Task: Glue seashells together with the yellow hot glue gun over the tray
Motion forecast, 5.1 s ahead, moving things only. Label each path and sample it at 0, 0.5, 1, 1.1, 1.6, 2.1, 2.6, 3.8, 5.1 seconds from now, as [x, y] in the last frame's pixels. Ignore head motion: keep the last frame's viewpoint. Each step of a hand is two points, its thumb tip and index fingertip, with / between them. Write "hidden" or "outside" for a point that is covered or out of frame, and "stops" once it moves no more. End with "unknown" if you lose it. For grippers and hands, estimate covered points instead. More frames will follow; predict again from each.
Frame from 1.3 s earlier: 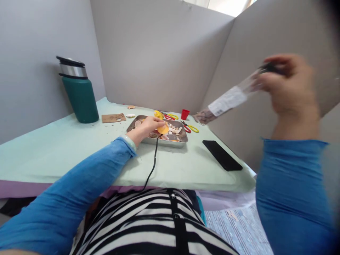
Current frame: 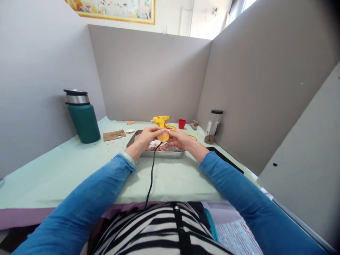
yellow hot glue gun: [161, 121] [168, 120] [168, 122] [172, 116] [165, 117] [155, 105] [160, 108] [156, 105] [175, 119]
orange scallop seashell: [163, 136] [163, 133] [158, 134] [158, 135] [155, 135] [144, 120] [151, 122] [146, 127] [161, 131]
left hand: [166, 131]/[165, 131] [164, 128]/[164, 128] [162, 128]/[159, 130] [162, 128]/[158, 131] [159, 127]/[156, 130] [145, 116]/[144, 117] [154, 119]/[152, 119] [149, 123]/[149, 124] [167, 127]/[163, 129]
right hand: [164, 131]/[163, 132] [167, 131]/[167, 129] [166, 126]/[169, 126] [167, 126]/[169, 123] [155, 130]/[161, 129] [146, 115]/[148, 116] [153, 117]/[158, 119] [153, 114]/[158, 117] [167, 124]/[170, 123]

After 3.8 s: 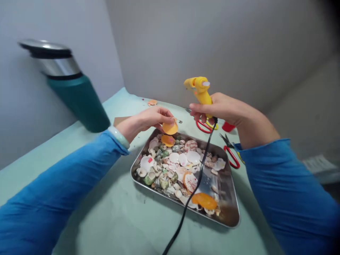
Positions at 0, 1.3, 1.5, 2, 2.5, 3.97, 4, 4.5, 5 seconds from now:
yellow hot glue gun: [200, 89] [241, 143] [245, 150] [224, 148] [221, 160] [210, 161] [210, 162] [216, 164] [220, 164]
orange scallop seashell: [170, 127] [196, 154] [197, 168] [189, 171] [181, 153] [179, 150] [179, 150] [179, 149] [180, 157]
left hand: [176, 123]/[176, 122] [212, 150]/[201, 148] [216, 166]/[205, 162] [205, 165]/[194, 161] [191, 145]/[185, 142] [184, 141]/[178, 139] [184, 141]/[178, 139] [182, 140]/[177, 138] [190, 149]/[183, 145]
right hand: [188, 109]/[196, 114] [216, 151]/[221, 143] [217, 162]/[223, 152] [206, 160]/[211, 150] [203, 177]/[200, 162] [194, 177]/[194, 167] [194, 177]/[194, 168] [198, 179]/[197, 169] [201, 179]/[198, 168]

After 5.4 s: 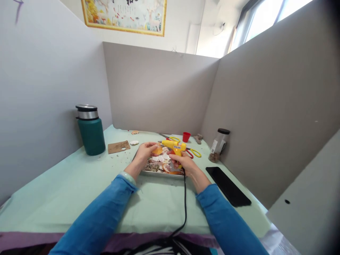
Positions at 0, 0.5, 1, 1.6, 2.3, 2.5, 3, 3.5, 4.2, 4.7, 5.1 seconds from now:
left hand: [160, 146]/[158, 145] [160, 145]/[156, 145] [160, 145]/[155, 145] [160, 146]/[156, 145] [159, 145]/[156, 145] [160, 146]/[156, 145] [160, 145]/[155, 145] [164, 146]/[160, 147] [166, 147]/[163, 150] [168, 148]/[164, 149] [169, 150]/[165, 152]
right hand: [169, 155]/[169, 155] [169, 157]/[168, 155] [170, 156]/[169, 154] [169, 157]/[170, 157] [169, 157]/[169, 155] [169, 156]/[170, 156] [166, 149]/[167, 146] [166, 147]/[167, 143] stops

